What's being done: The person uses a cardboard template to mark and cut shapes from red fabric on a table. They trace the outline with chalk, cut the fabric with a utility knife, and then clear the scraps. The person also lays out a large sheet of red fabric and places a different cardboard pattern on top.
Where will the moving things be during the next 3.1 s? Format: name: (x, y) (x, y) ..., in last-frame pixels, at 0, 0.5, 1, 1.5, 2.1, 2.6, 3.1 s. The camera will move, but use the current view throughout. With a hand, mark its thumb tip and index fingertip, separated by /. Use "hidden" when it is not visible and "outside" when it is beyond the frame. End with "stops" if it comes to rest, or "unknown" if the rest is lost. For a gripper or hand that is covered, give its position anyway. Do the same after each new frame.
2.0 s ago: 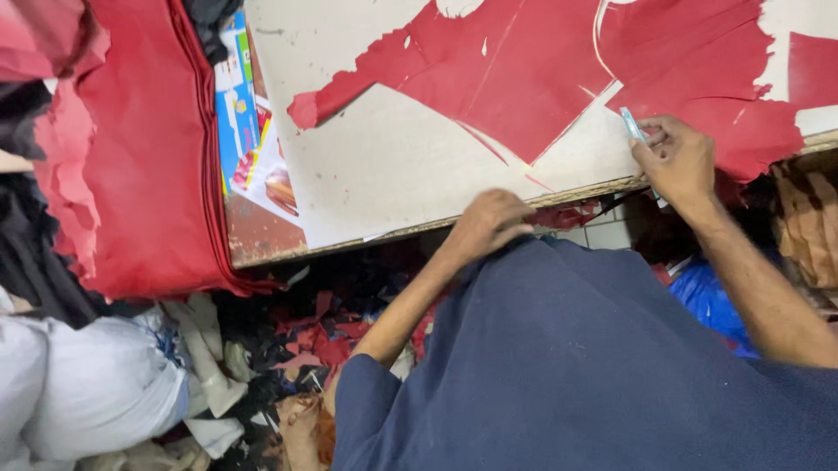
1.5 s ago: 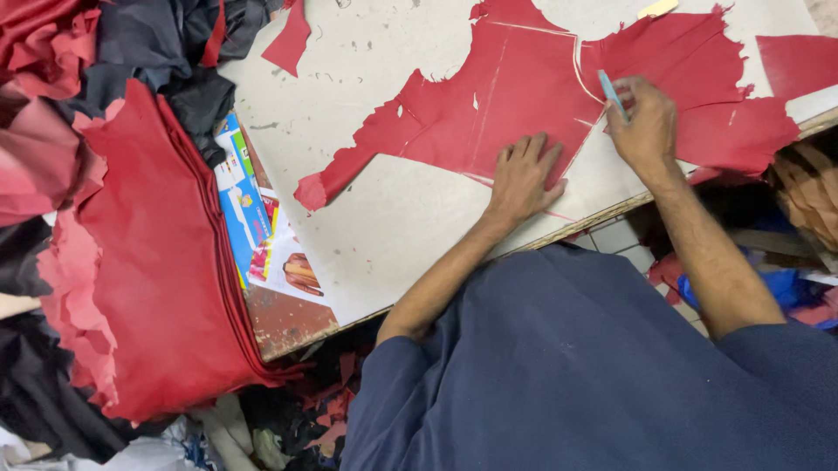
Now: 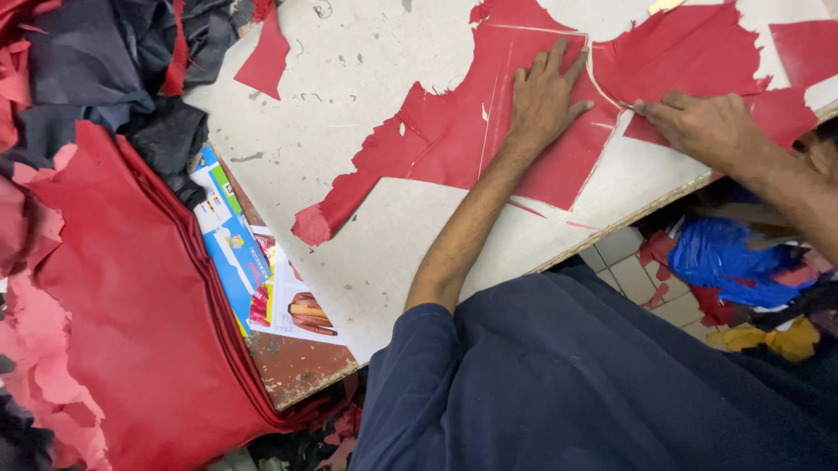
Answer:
blue utility knife: (644, 110) (677, 124) (727, 93) (763, 97) (814, 38) (816, 40) outside
chalk-outlined red fabric panel: (557, 137) (555, 135) outside outside outside outside outside
left hand: (589, 104)/(578, 43) (539, 71)/(530, 51) outside outside outside outside (547, 133)/(526, 134)
right hand: (657, 122)/(642, 102) (687, 129)/(680, 109) (733, 104)/(731, 88) (770, 108)/(772, 90) (815, 51)/(823, 35) (817, 53)/(826, 36) (796, 24)/outside

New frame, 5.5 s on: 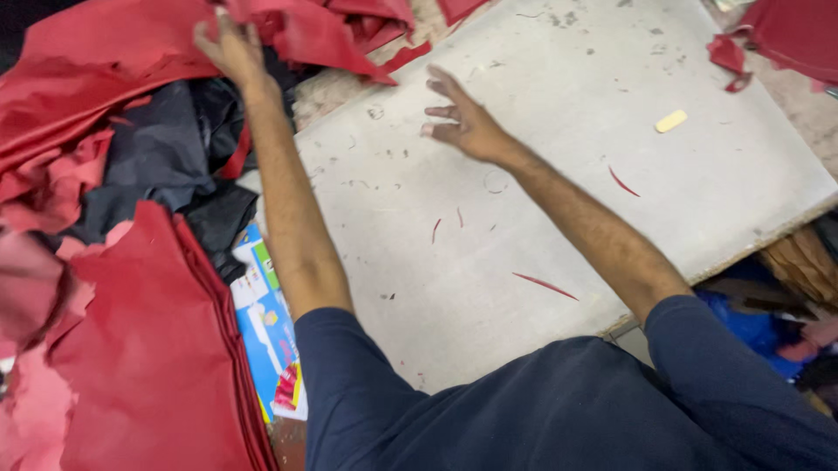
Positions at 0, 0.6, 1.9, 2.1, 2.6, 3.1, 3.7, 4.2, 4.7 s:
pale yellow tailor's chalk: (670, 122) (741, 152) hidden hidden hidden hidden hidden (823, 126) (823, 126)
large red fabric sheet: (144, 360) (144, 360) (144, 360) (144, 360) outside outside (647, 390) outside (564, 234)
right hand: (439, 134)/(436, 85) (724, 168)/(707, 150) (532, 255)/(510, 210) (574, 358)/(537, 345) (520, 332)/(502, 326) (475, 365)/(444, 344) (622, 360)/(601, 352) (768, 228)/(715, 193) (579, 167)/(552, 123)

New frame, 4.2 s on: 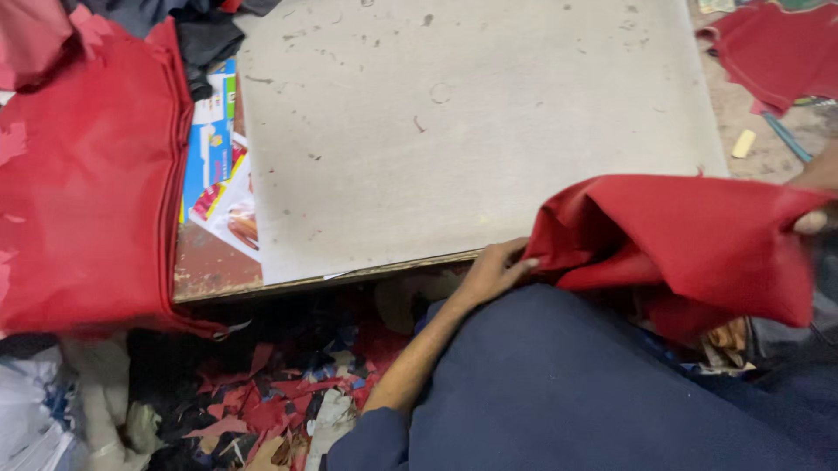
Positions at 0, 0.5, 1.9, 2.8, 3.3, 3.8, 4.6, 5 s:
large red fabric sheet: (681, 242) (491, 168) (509, 154) (473, 310) (471, 169) (504, 20) (486, 183) (483, 186)
left hand: (534, 261)/(536, 236) (300, 174)/(275, 155) (569, 302)/(564, 272) (723, 219)/(705, 175) (242, 53)/(225, 24) outside (308, 267)/(294, 257) (301, 288)/(297, 290)
right hand: (627, 182)/(605, 148) (531, 121)/(519, 70) (565, 198)/(551, 213) (671, 179)/(650, 174) (244, 49)/(209, 24) (625, 10)/outside (674, 294)/(663, 278) (667, 303)/(663, 293)

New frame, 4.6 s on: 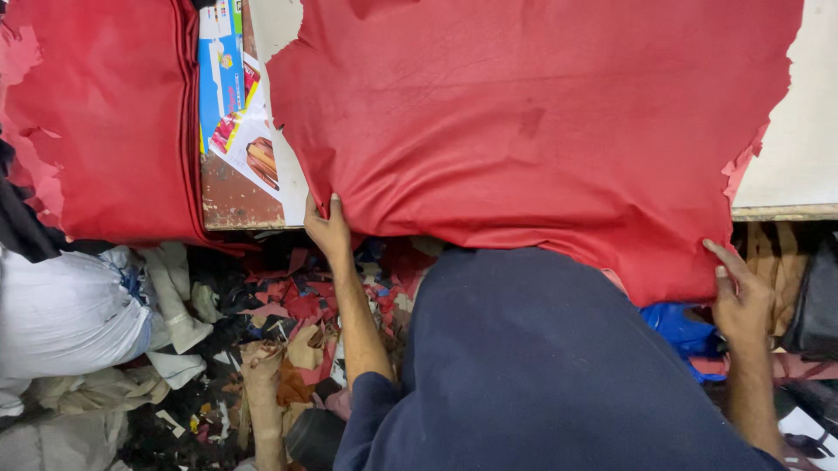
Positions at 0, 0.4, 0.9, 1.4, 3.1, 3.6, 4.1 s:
large red fabric sheet: (530, 118) (529, 119) (529, 135) (523, 149) (524, 106) (525, 132) (475, 130)
left hand: (333, 194)/(319, 182) (327, 213)/(323, 213) (318, 257)/(318, 261) (322, 276)/(322, 281) (312, 75)/(304, 77) (317, 75)/(311, 78) (313, 51)/(304, 48)
right hand: (718, 267)/(711, 248) (707, 270)/(707, 258) (689, 332)/(675, 330) (642, 316)/(646, 328) (764, 27)/outside unknown

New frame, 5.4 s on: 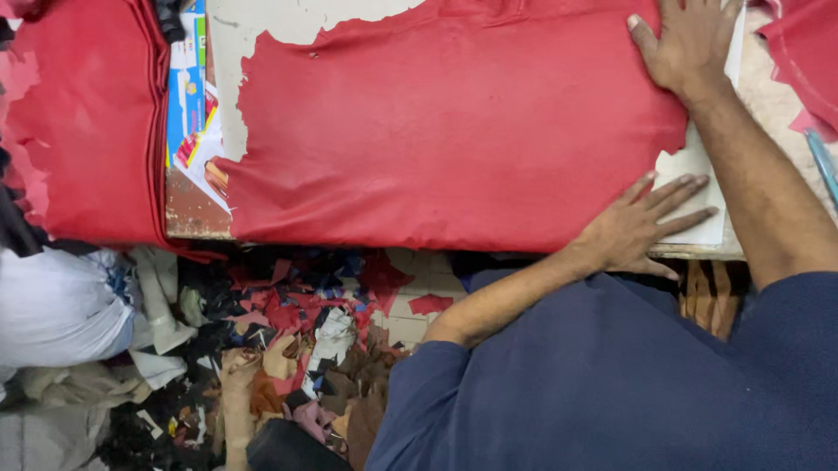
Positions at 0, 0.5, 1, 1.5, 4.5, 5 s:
pale yellow tailor's chalk: hidden (775, 166) (775, 166) hidden (770, 194) (685, 135)
left hand: (665, 268)/(695, 198) (478, 128)/(487, 95) (500, 125)/(481, 66) (514, 164)/(491, 79) unknown
right hand: (639, 28)/outside (577, 136)/(584, 79) (598, 140)/(605, 88) (593, 163)/(599, 115) (785, 221)/(768, 198) (701, 148)/(704, 136)

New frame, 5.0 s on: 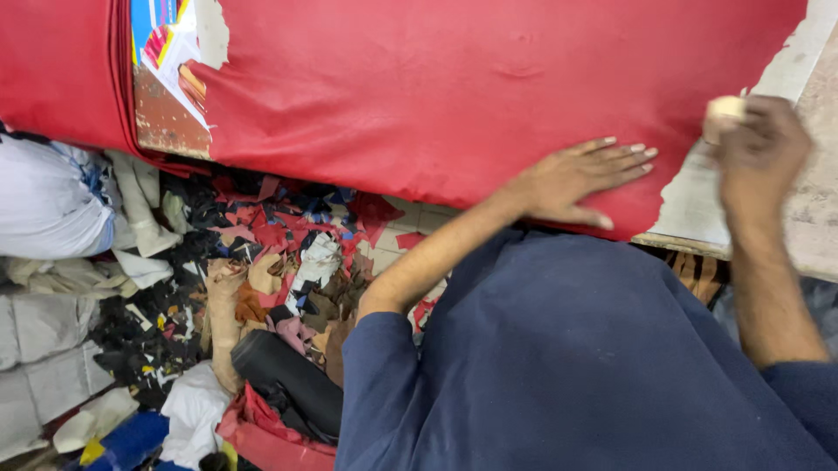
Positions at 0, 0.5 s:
pale yellow tailor's chalk: (724, 115) (554, 49)
left hand: (607, 224)/(645, 157) (540, 84)/outside
right hand: (733, 126)/(742, 113) (578, 69)/(582, 48)

